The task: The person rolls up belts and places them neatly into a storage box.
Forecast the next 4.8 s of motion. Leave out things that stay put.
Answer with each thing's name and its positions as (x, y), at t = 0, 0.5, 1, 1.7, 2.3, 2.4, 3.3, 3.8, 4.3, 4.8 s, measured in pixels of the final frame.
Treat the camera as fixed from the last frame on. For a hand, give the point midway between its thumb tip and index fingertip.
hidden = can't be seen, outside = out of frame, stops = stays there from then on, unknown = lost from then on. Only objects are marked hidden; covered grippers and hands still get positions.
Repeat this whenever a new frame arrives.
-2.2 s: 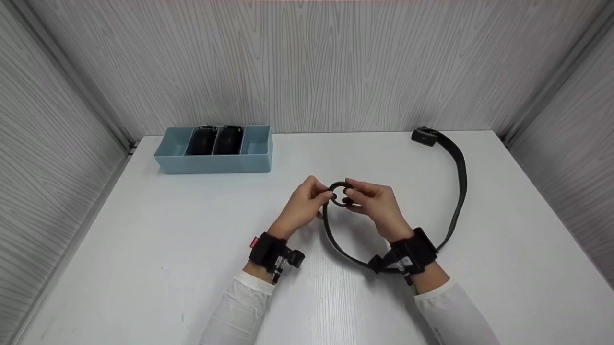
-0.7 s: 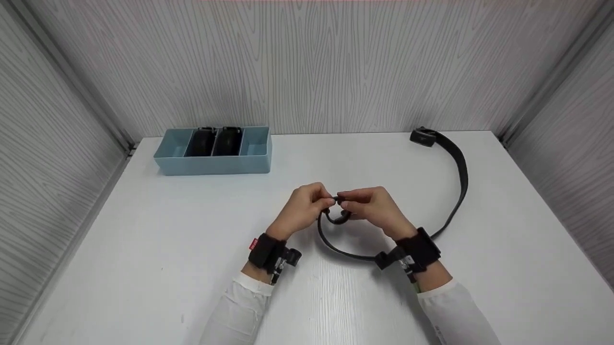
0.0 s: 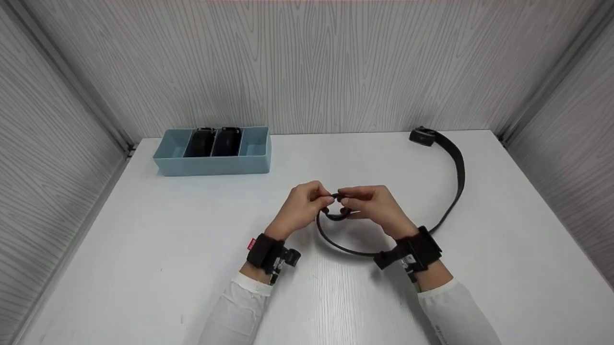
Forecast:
black belt: (380, 234) (379, 230) (377, 230) (376, 226) (375, 224) (375, 224) (374, 220) (372, 223) (371, 217) (371, 217)

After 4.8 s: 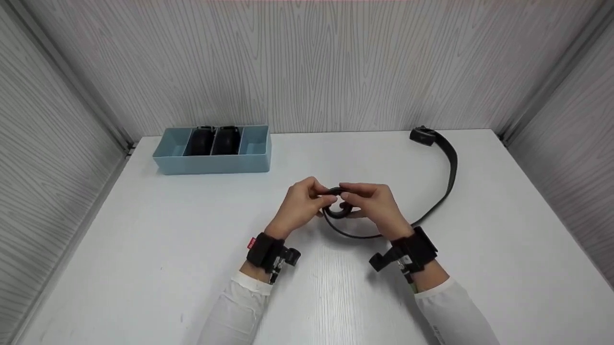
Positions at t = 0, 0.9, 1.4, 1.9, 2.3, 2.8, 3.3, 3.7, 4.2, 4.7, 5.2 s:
black belt: (370, 217) (369, 214) (368, 214) (367, 210) (365, 212) (365, 208) (362, 214) (362, 206) (359, 211) (359, 205) (358, 206)

